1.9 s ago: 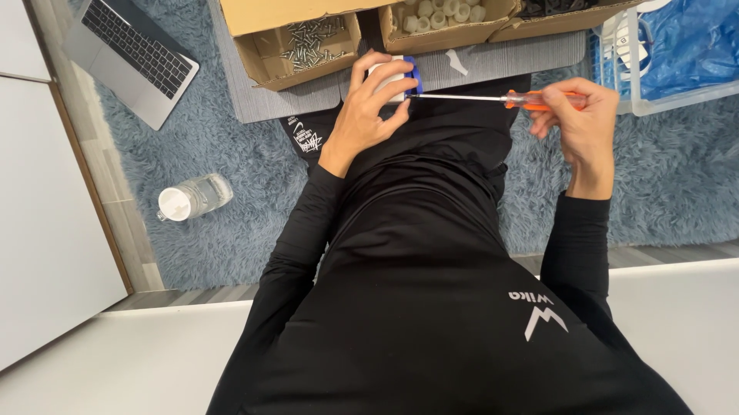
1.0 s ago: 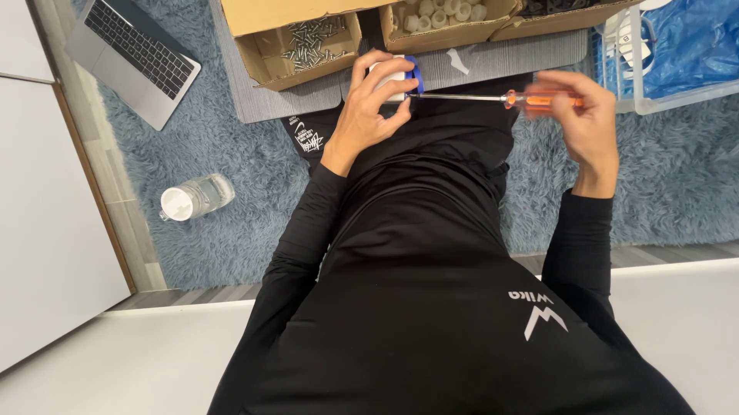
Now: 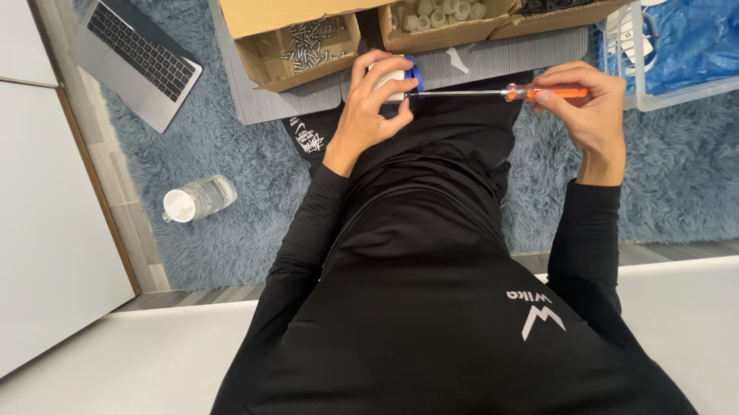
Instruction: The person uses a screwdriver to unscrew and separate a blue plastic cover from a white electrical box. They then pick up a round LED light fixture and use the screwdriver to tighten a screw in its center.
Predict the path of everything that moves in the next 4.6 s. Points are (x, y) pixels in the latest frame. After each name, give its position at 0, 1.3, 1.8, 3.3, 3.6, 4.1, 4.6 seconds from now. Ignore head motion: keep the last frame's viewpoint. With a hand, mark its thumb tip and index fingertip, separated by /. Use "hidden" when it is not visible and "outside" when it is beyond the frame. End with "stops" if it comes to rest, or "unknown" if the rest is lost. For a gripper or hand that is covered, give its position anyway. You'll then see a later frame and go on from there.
orange-handled screwdriver: (500, 92) (499, 90) (498, 93) (470, 133) stops
blue socket cover with black round insert: (413, 75) (413, 75) (413, 75) (404, 83) (408, 82) (420, 87) (433, 114)
left hand: (406, 94)/(414, 85) (403, 96)/(412, 88) (403, 95)/(412, 88) (344, 65)/(328, 74) (402, 102)/(395, 73) (387, 102)/(392, 81) (405, 114)/(408, 91)
right hand: (534, 93)/(538, 83) (525, 104)/(536, 71) (528, 104)/(537, 74) (499, 143)/(491, 123) (458, 116)/(460, 97) (405, 112)/(417, 68) (422, 138)/(434, 82)

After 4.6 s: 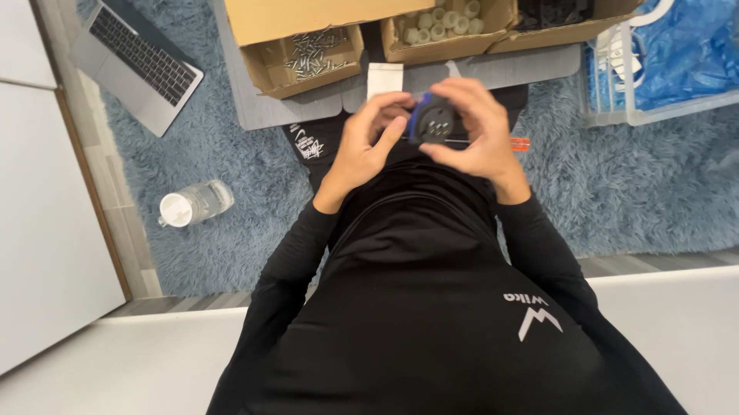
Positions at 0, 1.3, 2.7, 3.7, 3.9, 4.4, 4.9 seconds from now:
blue socket cover with black round insert: (432, 120) (385, 109) (359, 114) (375, 107) (373, 118) (381, 126) (381, 121)
dark ballpoint pen: hidden (624, 62) (462, 133) (435, 120) (435, 120) (436, 125) (429, 125)
left hand: (404, 120)/(408, 99) (368, 118)/(383, 73) (383, 139)/(374, 80) (415, 135)/(378, 68) (419, 130)/(385, 85) (419, 128)/(399, 99) (404, 115)/(395, 103)
right hand: (421, 144)/(434, 90) (652, 58)/(635, 49) (467, 138)/(456, 130) (456, 132)/(439, 118) (459, 130)/(440, 119) (470, 119)/(438, 125) (458, 129)/(428, 121)

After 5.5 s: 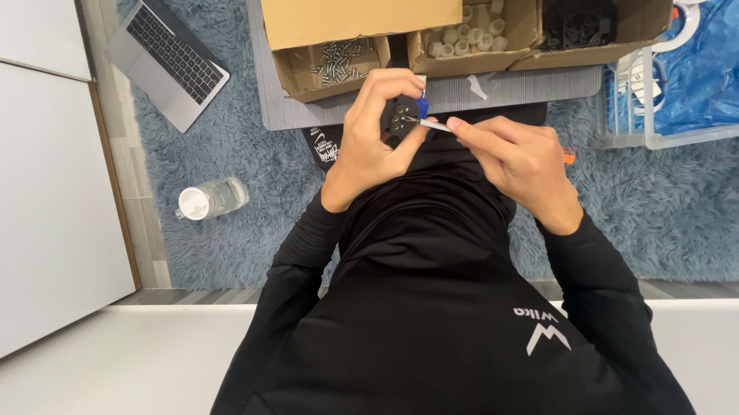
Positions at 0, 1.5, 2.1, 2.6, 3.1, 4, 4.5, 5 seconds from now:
blue socket cover with black round insert: (406, 115) (403, 104) (386, 87) (427, 108) (434, 120) (437, 135) (433, 129) (438, 126)
dark ballpoint pen: (448, 129) (441, 123) (459, 113) (430, 135) (459, 145) (475, 163) (458, 163) (461, 174)
left hand: (427, 116)/(417, 97) (425, 105)/(417, 89) (407, 106)/(399, 60) (410, 97)/(434, 84) (410, 93)/(441, 100) (415, 110)/(445, 112) (416, 124)/(445, 104) (424, 136)/(446, 96)
right hand: (467, 130)/(452, 120) (461, 124)/(442, 114) (450, 122)/(456, 105) (418, 114)/(449, 79) (426, 140)/(448, 97) (426, 166)/(454, 110) (423, 147)/(448, 107) (426, 157)/(458, 103)

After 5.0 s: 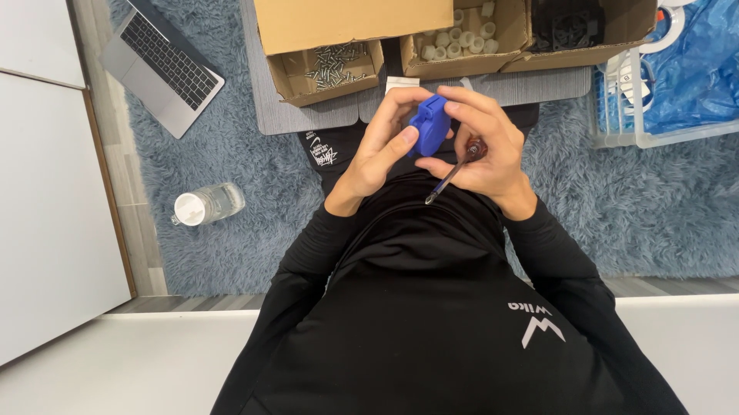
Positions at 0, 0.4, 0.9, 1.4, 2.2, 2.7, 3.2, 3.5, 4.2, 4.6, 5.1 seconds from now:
blue socket cover with black round insert: (430, 126) (431, 125) (439, 134) (431, 133) (425, 130) (431, 128) (426, 128) (426, 118) (431, 117) (426, 110) (429, 111)
dark ballpoint pen: (454, 173) (453, 173) (534, 122) (467, 174) (458, 176) (453, 178) (487, 156) (481, 155) (494, 154) (493, 161) (509, 151)
left hand: (416, 136)/(437, 96) (413, 120)/(437, 95) (415, 119)/(441, 132) (413, 126)/(434, 119) (408, 125)/(430, 120) (421, 147)/(436, 113) (433, 154)/(433, 95) (437, 146)/(428, 85) (441, 147)/(427, 79) (425, 128)/(424, 84) (433, 138)/(427, 81)
right hand: (419, 156)/(449, 103) (421, 147)/(450, 99) (495, 102)/(466, 128) (422, 161)/(448, 102) (460, 147)/(444, 108) (419, 152)/(448, 100) (460, 129)/(455, 95) (449, 122)/(450, 94) (455, 123)/(456, 95) (447, 129)/(454, 88) (453, 120)/(457, 97)

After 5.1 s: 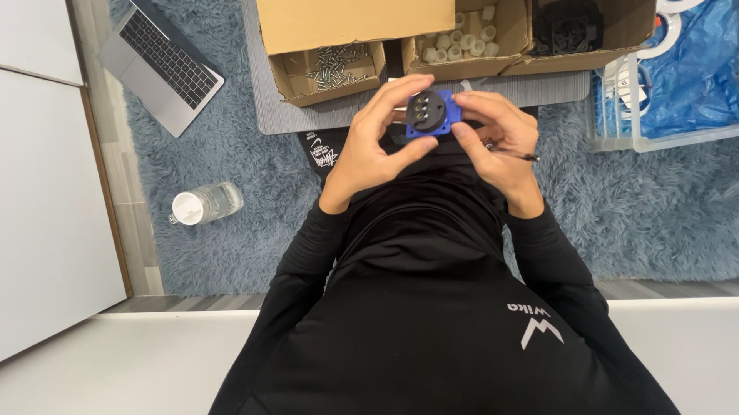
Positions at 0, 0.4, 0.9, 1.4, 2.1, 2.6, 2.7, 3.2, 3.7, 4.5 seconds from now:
blue socket cover with black round insert: (431, 113) (431, 118) (420, 100) hidden hidden hidden hidden hidden hidden hidden
white plastic electrical box: (401, 98) (401, 98) (401, 98) (401, 98) (400, 97) (430, 129) (436, 130) (432, 124) (432, 126) (428, 120)
left hand: (435, 139)/(429, 83) (443, 143)/(433, 86) (417, 120)/(416, 71) unknown
right hand: (454, 122)/(459, 99) (457, 117)/(456, 93) (458, 131)/(463, 96) (462, 159)/(455, 153) (458, 161)/(456, 151) (464, 126)/(440, 106) (460, 127)/(442, 97) (427, 159)/(450, 98) (453, 154)/(452, 89) (429, 158)/(444, 112)

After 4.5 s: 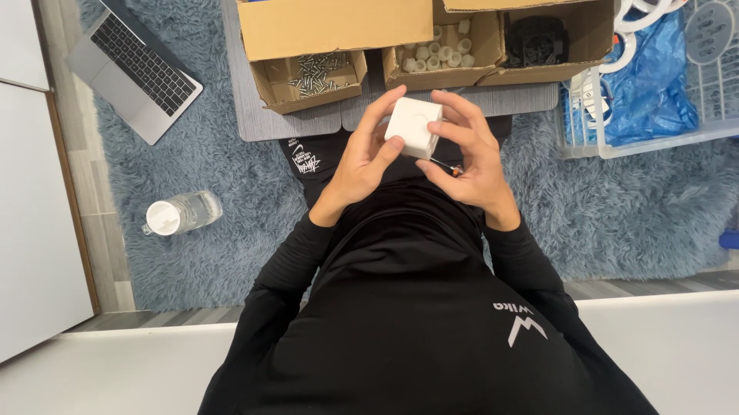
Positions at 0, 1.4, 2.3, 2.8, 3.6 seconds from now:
left hand: (397, 138)/(398, 88) (419, 157)/(401, 86) (412, 152)/(404, 91) (418, 161)/(399, 90) (426, 172)/(398, 102)
right hand: (416, 164)/(429, 120) (429, 149)/(444, 99) (423, 161)/(436, 105) (446, 148)/(442, 90) (440, 140)/(428, 108)

